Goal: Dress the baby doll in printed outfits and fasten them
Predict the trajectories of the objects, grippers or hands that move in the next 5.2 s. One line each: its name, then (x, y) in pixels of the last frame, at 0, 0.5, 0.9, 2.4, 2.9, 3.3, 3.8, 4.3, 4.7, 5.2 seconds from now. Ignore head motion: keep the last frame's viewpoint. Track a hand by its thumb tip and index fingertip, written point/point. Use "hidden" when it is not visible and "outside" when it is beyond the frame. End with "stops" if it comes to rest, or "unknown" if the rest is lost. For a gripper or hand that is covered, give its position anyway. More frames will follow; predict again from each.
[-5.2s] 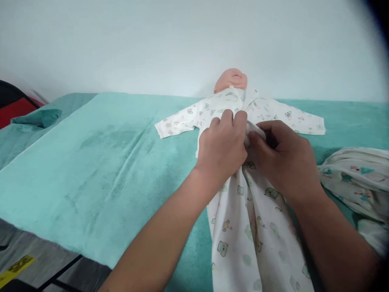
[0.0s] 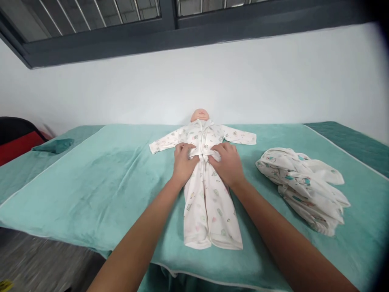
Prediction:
white baby shirt with green bear print: (203, 137) (205, 136) (205, 138) (200, 148) (200, 148) (200, 148) (200, 148) (198, 130) (200, 129) (200, 127)
left hand: (195, 158)/(196, 149) (192, 156)/(194, 156) (183, 154)/(184, 160) unknown
right hand: (211, 156)/(211, 151) (216, 151)/(215, 153) (223, 150)/(221, 154) unknown

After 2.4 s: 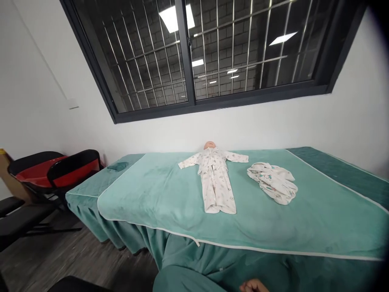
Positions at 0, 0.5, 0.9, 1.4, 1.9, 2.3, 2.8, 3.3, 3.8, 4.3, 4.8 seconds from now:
white baby shirt with green bear print: (212, 160) (212, 160) (212, 160) (212, 160) (211, 152) (212, 151) (212, 150) (211, 151) (212, 153) (215, 154) (196, 160)

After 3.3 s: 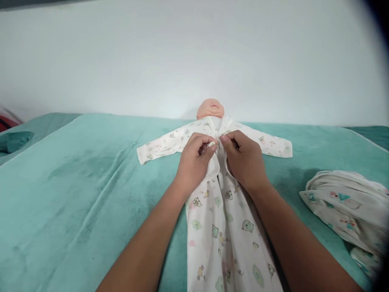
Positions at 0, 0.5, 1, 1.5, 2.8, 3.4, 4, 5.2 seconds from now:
baby doll with white cloth body: (216, 148) (216, 148) (216, 148) (216, 148) (211, 138) (232, 132) (218, 137) (213, 139)
white baby shirt with green bear print: (216, 136) (219, 141) (227, 144) (172, 152) (174, 147) (189, 159) (182, 160) (262, 154)
left hand: (213, 147)/(218, 147) (219, 159)/(225, 155) (211, 154)/(217, 150) (144, 144)/(139, 135) (173, 144)/(171, 132) (167, 145)/(163, 129) (164, 145)/(167, 141) (243, 140)/(242, 139)
right hand: (224, 138)/(224, 147) (222, 173)/(231, 177) (255, 154)/(257, 162) unknown

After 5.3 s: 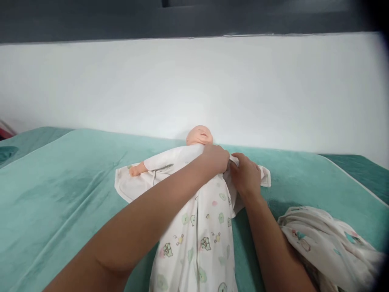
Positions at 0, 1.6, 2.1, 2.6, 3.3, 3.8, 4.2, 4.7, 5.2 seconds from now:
baby doll with white cloth body: (196, 162) (179, 160) (185, 168) (181, 172) (188, 182) stops
white baby shirt with green bear print: (238, 182) (233, 189) (231, 199) stops
white baby pants with green bear print: (198, 235) (198, 235) (198, 235) (181, 228) outside outside outside outside outside
left hand: (221, 165)/(222, 160) (204, 150)/(210, 146) (175, 160)/(177, 157) (175, 174)/(171, 187) (162, 220)/(160, 207) (159, 221)/(150, 230) (157, 282)/(143, 281) outside outside
right hand: (234, 163)/(231, 156) (256, 168)/(261, 160) (219, 159)/(216, 157) (189, 179)/(199, 163) (212, 198)/(223, 212) (221, 233)/(232, 246) (209, 280)/(227, 286) outside outside

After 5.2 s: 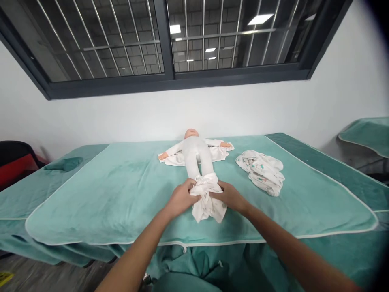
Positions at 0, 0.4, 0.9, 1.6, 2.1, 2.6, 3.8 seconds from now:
baby doll with white cloth body: (196, 151) (196, 151) (196, 151) (196, 154) (171, 156) (147, 158) (145, 156)
white baby shirt with green bear print: (216, 152) (216, 152) (216, 152) (216, 152) (216, 152) (216, 152) (201, 184)
white baby pants with green bear print: (207, 197) (200, 231) (168, 184) (163, 176) (163, 176) (163, 176) (199, 172)
left hand: (201, 197)/(199, 188) (179, 235)/(180, 218) (154, 124)/(155, 124) (187, 163)/(187, 162) unknown
right hand: (210, 193)/(211, 190) (221, 219)/(219, 203) (164, 132)/(173, 144) (195, 142)/(199, 139) unknown

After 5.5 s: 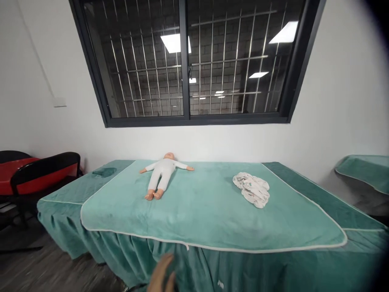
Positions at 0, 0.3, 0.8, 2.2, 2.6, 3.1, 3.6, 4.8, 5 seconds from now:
white baby pants with teal print: (252, 190) (252, 190) (252, 190) (211, 178) (211, 193) (234, 179) (247, 196) (233, 175) (233, 175)
white baby shirt with teal print: (260, 182) (260, 182) (260, 182) (260, 182) (259, 194) (225, 179) (211, 207) (197, 192) (201, 197)

